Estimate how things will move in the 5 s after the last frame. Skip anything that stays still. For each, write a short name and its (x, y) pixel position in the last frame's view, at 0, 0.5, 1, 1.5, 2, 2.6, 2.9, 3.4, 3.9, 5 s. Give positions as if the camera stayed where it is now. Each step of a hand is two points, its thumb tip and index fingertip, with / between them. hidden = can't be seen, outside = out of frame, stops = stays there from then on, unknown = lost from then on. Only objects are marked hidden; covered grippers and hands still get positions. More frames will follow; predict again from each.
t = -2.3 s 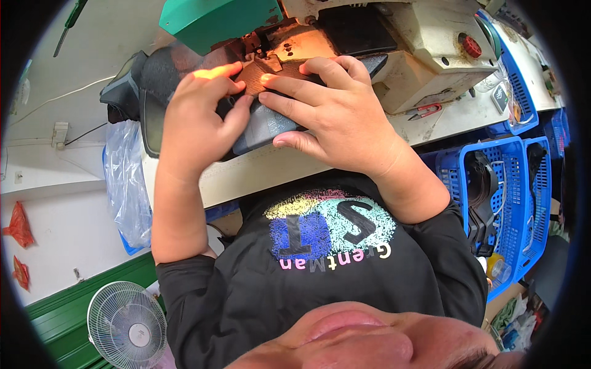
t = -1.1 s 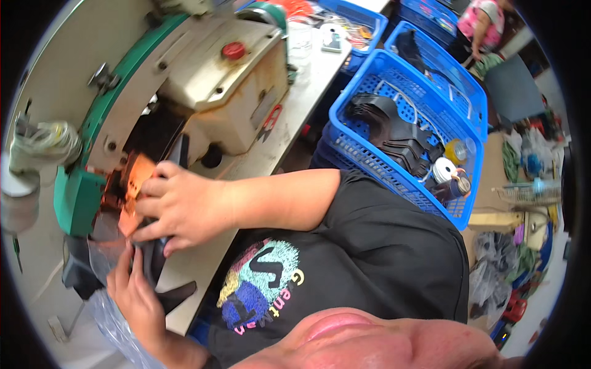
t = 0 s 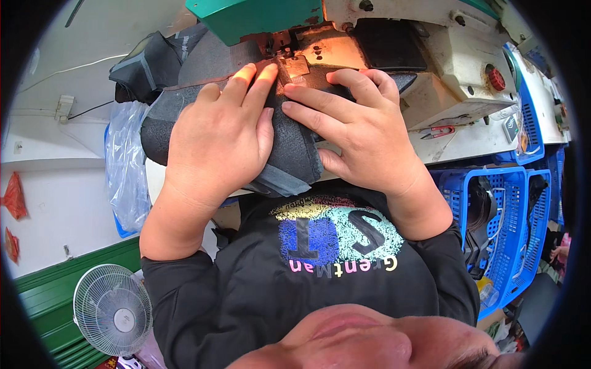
dark leather shoe upper piece: (277, 138) (276, 141) (256, 119) (225, 89) (222, 52) (224, 140) (283, 139) (345, 166) (475, 278) (503, 258)
left hand: (261, 110)/(264, 75) (258, 104)/(271, 68) (255, 72)/(246, 62) (250, 32)/(252, 26) (221, 29)/(215, 25) (191, 138)/(210, 136) (126, 123)/(218, 102) (241, 218)/(276, 148) (254, 166)/(281, 109) (239, 139)/(242, 107)
right hand: (327, 137)/(297, 107) (314, 148)/(295, 110) (305, 153)/(297, 109) (306, 148)/(296, 109) (305, 137)/(298, 103) (292, 231)/(264, 147) (364, 231)/(350, 194) (400, 227)/(411, 207) (476, 194)/(482, 185) (481, 189)/(484, 186)

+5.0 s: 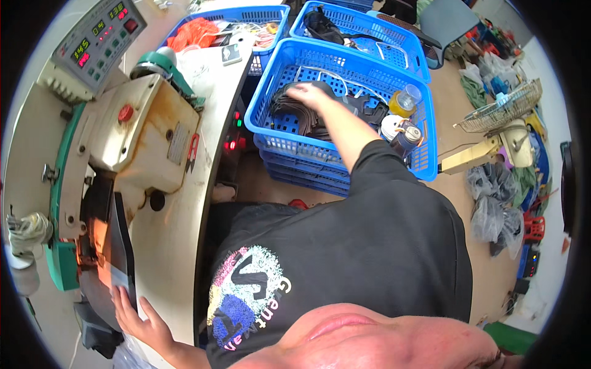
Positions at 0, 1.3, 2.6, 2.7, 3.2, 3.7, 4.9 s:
dark leather shoe upper piece: (309, 97) (253, 132) stops
dark leather shoe upper piece: hidden (97, 316) (176, 295) (174, 266) (175, 243) (177, 229) (166, 269)
left hand: (137, 300)/(120, 288) (123, 296)/(108, 309) (115, 285)/(108, 274) (114, 278)/(112, 271) (127, 269)/(107, 262) (124, 257)/(104, 259) (113, 269)/(102, 267)
right hand: (288, 98)/(292, 91) (311, 97)/(306, 81) (138, 272)/(127, 278) (131, 245)/(120, 256) (140, 241)/(129, 246) (133, 215)/(125, 227) (135, 260)/(125, 263)

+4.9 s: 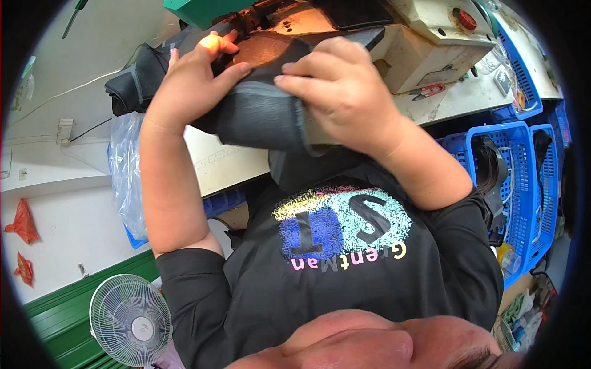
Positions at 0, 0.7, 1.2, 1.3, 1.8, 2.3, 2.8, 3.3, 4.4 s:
dark leather shoe upper piece: (263, 111) (246, 96) (202, 105) (202, 104) (235, 139) (297, 162) (330, 155) (321, 151) (212, 88)
left hand: (243, 65)/(227, 48) (243, 72)/(235, 50) (219, 50)/(218, 35) (220, 39)/(217, 30) (204, 85)/(205, 66) (242, 81)/(231, 66) (256, 70)/(248, 50) (251, 67)/(242, 50) (188, 29)/(188, 21)
right hand: (301, 96)/(286, 83) (301, 100)/(284, 90) (301, 101)/(285, 88) (302, 99)/(286, 86) (264, 158)/(241, 156) (318, 177)/(297, 144) (354, 147)/(348, 118) (368, 151)/(355, 121) (278, 110)/(275, 76)

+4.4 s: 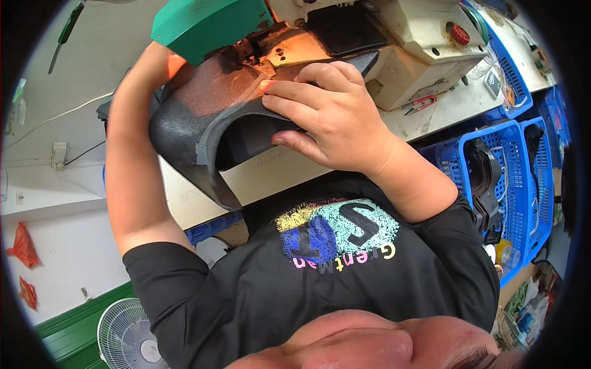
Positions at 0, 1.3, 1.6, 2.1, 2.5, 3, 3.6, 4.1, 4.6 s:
dark leather shoe upper piece: (208, 106) (183, 75) (204, 112) (255, 131) (253, 126) (256, 136) (214, 116) (203, 75) (249, 259)
left hand: (183, 50)/(183, 41) (163, 89)/(175, 67) (213, 169)/(223, 137) (252, 129)/(242, 90) (251, 121)/(244, 80) (249, 102)/(237, 77) (227, 65)/(220, 59) (197, 61)/(199, 52) (199, 276)/(230, 266)
right hand: (278, 139)/(275, 105) (278, 143)/(272, 109) (285, 139)/(273, 105) (301, 137)/(276, 110) (298, 137)/(276, 109) (297, 137)/(277, 105) (290, 141)/(278, 107) (287, 138)/(278, 106) (308, 222)/(259, 180)

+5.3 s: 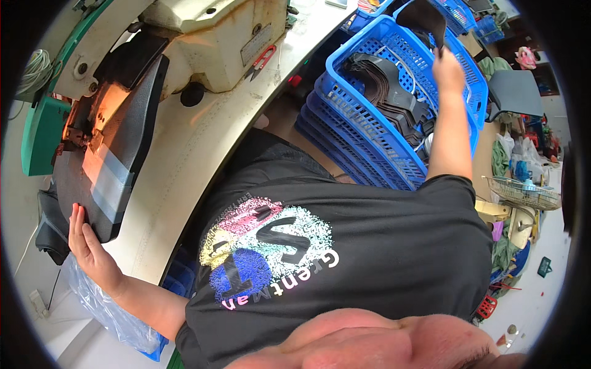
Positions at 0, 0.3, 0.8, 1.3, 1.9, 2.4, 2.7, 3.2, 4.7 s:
dark leather shoe upper piece: (425, 20) (380, 82) (369, 72) (375, 79) stops
dark leather shoe upper piece: hidden hidden hidden hidden (53, 228) (60, 229) (97, 257) (117, 206) (152, 168)
left hand: (82, 228)/(79, 209) (83, 235)/(80, 215) (83, 239)/(79, 218) (58, 270)/(54, 258) (81, 211)/(65, 209) (77, 257)/(59, 245) (81, 281)/(67, 255) (145, 248)/(126, 241) (112, 174)/(85, 164)
right hand: (431, 51)/(436, 53) (391, 110)/(387, 99) (377, 54)/(379, 61) (362, 78)/(371, 65) (384, 83)/(385, 68) (371, 75)/(385, 50) (338, 32)/(346, 4) (167, 223)/(152, 240) (167, 131)/(133, 151)

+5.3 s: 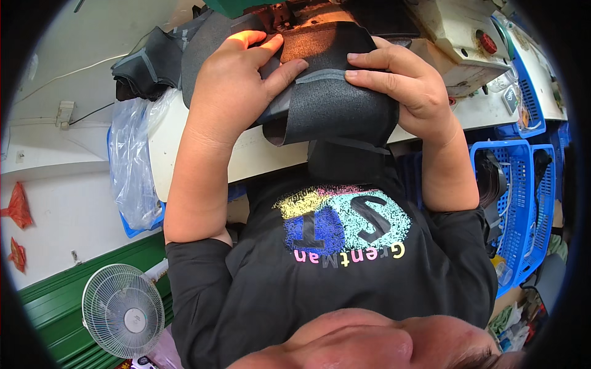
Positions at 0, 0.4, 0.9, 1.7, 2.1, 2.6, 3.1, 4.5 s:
dark leather shoe upper piece: (332, 92) (319, 93) (278, 100) (212, 94) (181, 101) (255, 153) (315, 157) (249, 104)
left hand: (298, 66)/(276, 39) (283, 61)/(262, 43) (264, 64)/(261, 48) (252, 49)/(240, 23) (217, 36)/(214, 27) (240, 64)/(239, 47) (273, 68)/(261, 52) (231, 20)/(230, 16)
right hand: (376, 87)/(349, 76) (360, 94)/(336, 80) (290, 146)/(268, 122) (314, 110)/(296, 91) (313, 109)/(295, 91) (286, 155)/(265, 144) (357, 161)/(345, 125) (334, 118)/(320, 90)

